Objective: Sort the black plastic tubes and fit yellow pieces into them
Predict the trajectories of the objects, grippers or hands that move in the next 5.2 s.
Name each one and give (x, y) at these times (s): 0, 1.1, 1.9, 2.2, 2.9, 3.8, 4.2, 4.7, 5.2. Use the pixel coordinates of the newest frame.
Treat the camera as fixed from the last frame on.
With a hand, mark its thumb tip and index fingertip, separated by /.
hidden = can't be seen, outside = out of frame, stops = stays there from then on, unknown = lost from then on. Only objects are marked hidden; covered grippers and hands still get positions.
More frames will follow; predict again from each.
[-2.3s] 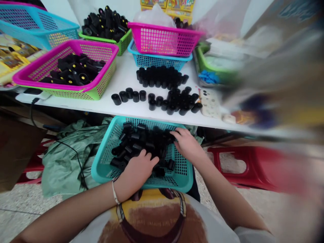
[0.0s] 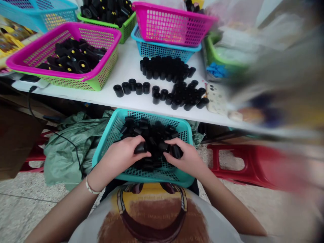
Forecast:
black plastic tube: (141, 148) hidden (114, 96) (110, 99) (122, 94) stops
black plastic tube: hidden hidden hidden hidden hidden hidden hidden (185, 148) (172, 153)
right hand: (166, 155)/(165, 146) (170, 154)/(162, 153) (166, 155)/(161, 150) (174, 145)/(170, 139) (182, 165)/(166, 152) (184, 160)/(178, 158) (158, 150)/(158, 150) (176, 151)/(176, 139) (169, 159)/(172, 149)

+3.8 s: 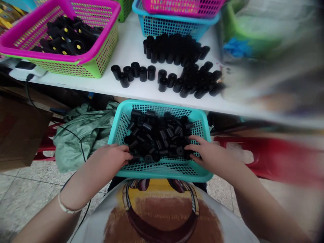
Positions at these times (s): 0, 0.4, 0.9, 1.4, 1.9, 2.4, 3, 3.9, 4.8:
black plastic tube: hidden hidden (197, 141) (183, 146) (171, 156) (221, 86) hidden hidden hidden
black plastic tube: hidden hidden hidden (162, 146) (154, 154) (115, 137) (120, 137) hidden hidden
left hand: (124, 158)/(128, 162) (157, 153)/(153, 150) (155, 149)/(159, 143) (162, 145)/(163, 141) (163, 158)/(162, 133) (127, 135)/(116, 124) (131, 141)/(125, 133) (151, 135)/(150, 130) (135, 132)/(134, 112)
right hand: (193, 154)/(186, 150) (165, 142)/(165, 142) (186, 144)/(186, 130) (179, 153)/(183, 142) (167, 165)/(162, 154) (211, 97)/(222, 82) (182, 160)/(175, 151) (178, 146)/(177, 145) (155, 134)/(145, 133)

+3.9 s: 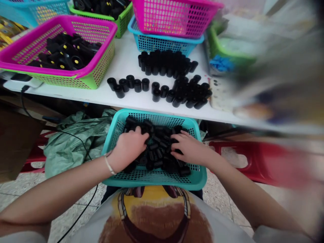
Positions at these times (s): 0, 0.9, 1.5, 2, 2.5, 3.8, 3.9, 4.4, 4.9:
black plastic tube: hidden hidden (151, 144) (154, 168) (149, 171) hidden hidden hidden hidden
black plastic tube: hidden hidden (136, 155) (141, 177) (137, 177) hidden hidden hidden hidden
left hand: (145, 144)/(144, 138) (129, 142)/(128, 122) (146, 162)/(138, 153) (150, 188)/(142, 177) (153, 187)/(149, 175) (132, 161)/(135, 151) (138, 167)/(142, 155) (122, 169)/(130, 165) (121, 141)/(132, 134)
right hand: (172, 153)/(171, 152) (149, 142)/(140, 141) (149, 150)/(150, 140) (152, 180)/(150, 165) (155, 195)/(141, 174) (167, 153)/(163, 152) (167, 154)/(161, 151) (177, 158)/(171, 158) (145, 154)/(135, 144)

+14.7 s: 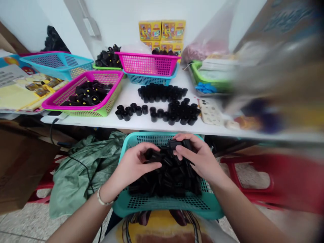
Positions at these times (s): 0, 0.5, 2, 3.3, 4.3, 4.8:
black plastic tube: (153, 156) (153, 160) (140, 118) (135, 116) stops
black plastic tube: (175, 145) (170, 155) (180, 161) (177, 159) (187, 145) (166, 156)
left hand: (159, 162)/(158, 149) (162, 171)/(170, 152) (144, 123)/(139, 110) (155, 152)/(154, 141) (150, 169)/(146, 165) (163, 173)/(157, 162)
right hand: (178, 148)/(178, 140) (176, 158)/(172, 149) (173, 162)/(170, 154) (172, 158)/(165, 148) (184, 143)/(182, 136) (169, 161)/(174, 159)

